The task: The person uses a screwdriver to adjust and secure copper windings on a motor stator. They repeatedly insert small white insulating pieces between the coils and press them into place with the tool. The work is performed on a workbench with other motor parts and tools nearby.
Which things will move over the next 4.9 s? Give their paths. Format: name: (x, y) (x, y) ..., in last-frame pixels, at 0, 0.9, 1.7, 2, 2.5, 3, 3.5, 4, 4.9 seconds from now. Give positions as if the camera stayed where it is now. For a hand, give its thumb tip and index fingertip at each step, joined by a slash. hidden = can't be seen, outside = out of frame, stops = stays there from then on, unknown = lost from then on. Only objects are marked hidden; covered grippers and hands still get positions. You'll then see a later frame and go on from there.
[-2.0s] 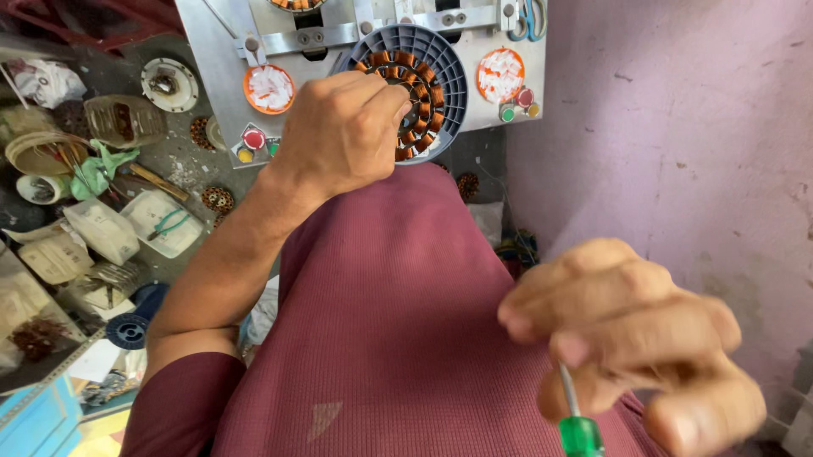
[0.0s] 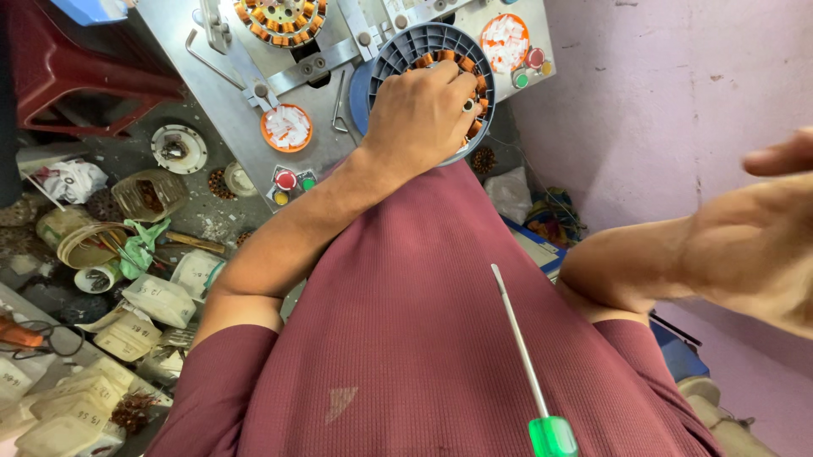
copper-wound motor stator with shaft: (445, 100) (449, 104) (476, 117) (466, 108) (532, 127) (543, 93) (517, 96) (538, 87) (555, 65)
left hand: (482, 110)/(473, 87) (494, 79)/(484, 78) (464, 137)/(505, 89) (497, 115)/(493, 104) (507, 140)/(503, 120) (305, 125)/(278, 61) (294, 143)/(285, 94) (310, 127)/(312, 83) (494, 54)/(522, 34)
right hand: outside/(807, 125) (475, 110)/(472, 98) (419, 254)/(396, 219) (415, 280)/(383, 256) (502, 222)/(604, 42) (511, 146)/(555, 54) (502, 150)/(520, 63) (507, 113)/(502, 102) (620, 82)/(637, 90)

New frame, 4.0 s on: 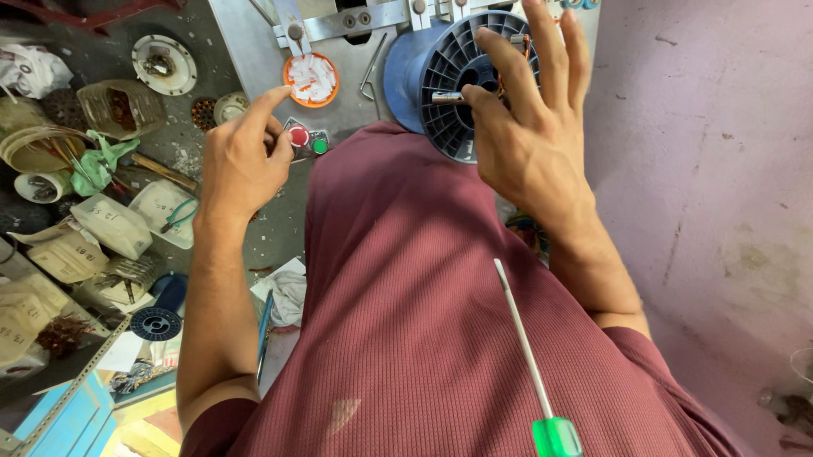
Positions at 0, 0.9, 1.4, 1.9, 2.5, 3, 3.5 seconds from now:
copper-wound motor stator with shaft: (512, 83) (524, 60) (482, 67) (425, 82) hidden hidden (369, 84)
left hand: (288, 132)/(287, 88) (456, 50)/(488, 30) (521, 71)/(519, 49) outside (445, 54)/(486, 11) (460, 72)/(460, 26) (369, 91)/(365, 83)
right hand: (482, 111)/(476, 99) (593, 74)/(611, 82) (646, 23)/(672, 29) (502, 56)/(505, 44) (485, 70)/(505, 66) (471, 79)/(490, 72) (468, 78)/(480, 70)

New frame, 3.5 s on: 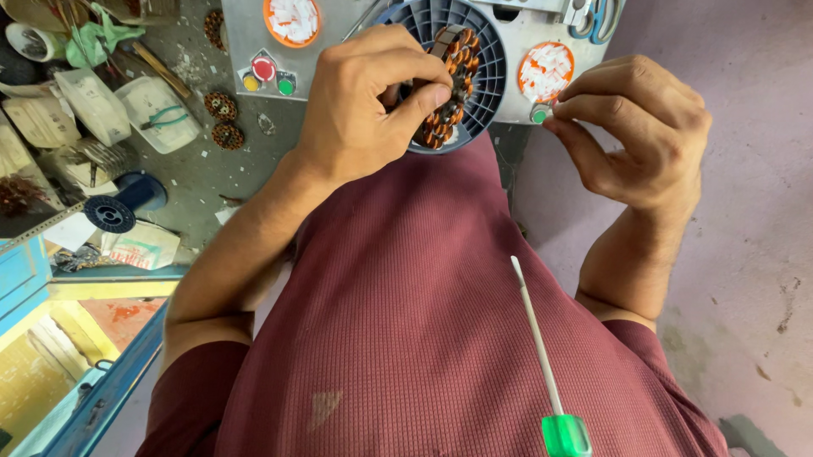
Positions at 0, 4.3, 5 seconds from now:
left hand: (440, 93)/(439, 84) (436, 139)/(428, 149) (447, 135)/(450, 132)

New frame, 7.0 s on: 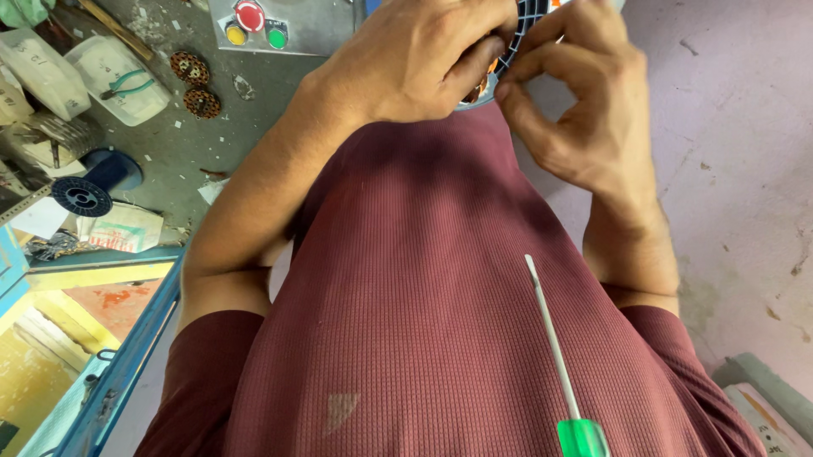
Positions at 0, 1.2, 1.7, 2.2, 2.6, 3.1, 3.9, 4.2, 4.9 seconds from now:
copper-wound motor stator with shaft: (480, 57) (496, 53) (513, 42) (541, 31) (563, 24) (628, 37) (613, 46) (597, 27) (534, 56)
left hand: (488, 44)/(489, 42) (506, 19)/(480, 26) unknown
right hand: (521, 81)/(526, 78) (542, 21)/(566, 9) (563, 27)/(577, 20) (602, 16)/outside (524, 82)/(610, 21) (573, 102)/(688, 24) (727, 38)/(743, 38) (717, 16)/(748, 4) (662, 34)/(685, 24)

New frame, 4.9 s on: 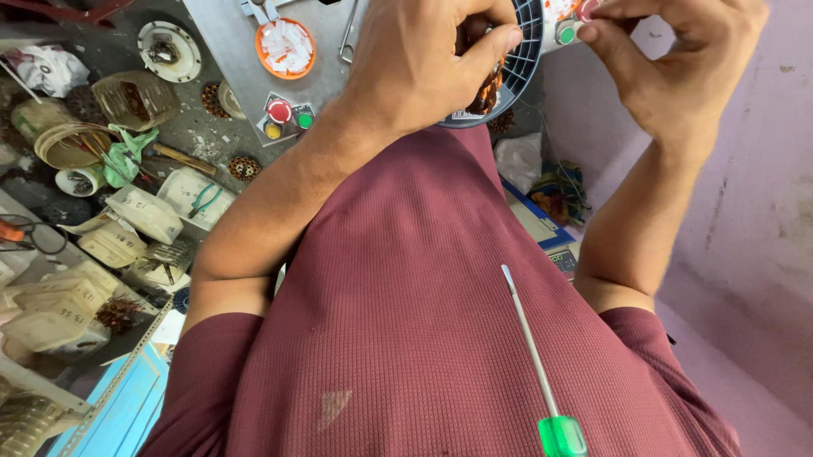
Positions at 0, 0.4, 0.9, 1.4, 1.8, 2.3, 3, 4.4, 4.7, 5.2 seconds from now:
copper-wound motor stator with shaft: (485, 61) (479, 57) (475, 57) (465, 65) (451, 69) (449, 81) (448, 83) (455, 81) (465, 81) (476, 89)
left hand: (511, 34)/(503, 28) (480, 45)/(479, 42) (464, 63)/(465, 57) (451, 75)/(452, 68) (449, 80)/(452, 73) (448, 86)/(452, 78) (448, 76)/(453, 71) (455, 77)/(461, 72) (457, 76)/(464, 71) (471, 96)/(477, 88)
right hand: (599, 24)/(614, 12) (604, 15)/(625, 6) (577, 19)/(599, 20) (493, 68)/(489, 60) (494, 80)/(493, 74) (480, 90)/(487, 83) (484, 74)/(490, 71) (497, 102)/(498, 103) (497, 109)/(501, 111) (513, 87)/(515, 81)

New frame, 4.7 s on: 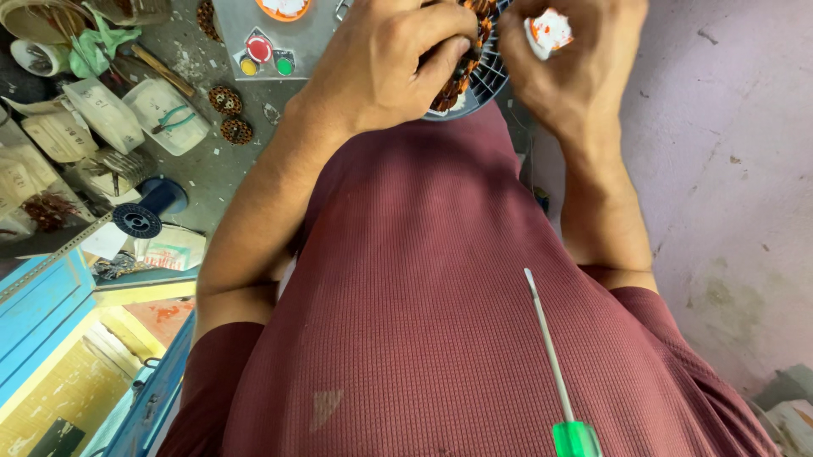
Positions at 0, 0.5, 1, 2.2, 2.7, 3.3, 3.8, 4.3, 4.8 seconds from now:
copper-wound motor stator with shaft: (461, 51) (472, 60) (479, 60) (510, 60) (545, 66) (559, 97) stops
green-handled screwdriver: (563, 390) (563, 390) (563, 390) (563, 390) (550, 403) hidden hidden hidden hidden
left hand: (453, 44)/(460, 39) (468, 67)/(474, 58) (481, 67)/(483, 61) (471, 6)/(469, 11) (496, 62)/(494, 26) (317, 49)/(283, 2) (319, 103)/(266, 29) (327, 124)/(248, 17) (341, 149)/outside
right hand: (495, 81)/(500, 83) (513, 57)/(516, 50) (686, 39)/(695, 35) (547, 42)/(544, 35) outside/(606, 431) (613, 215)/(614, 199) (669, 109)/(646, 111) (673, 96)/(638, 96) (748, 83)/(667, 87)

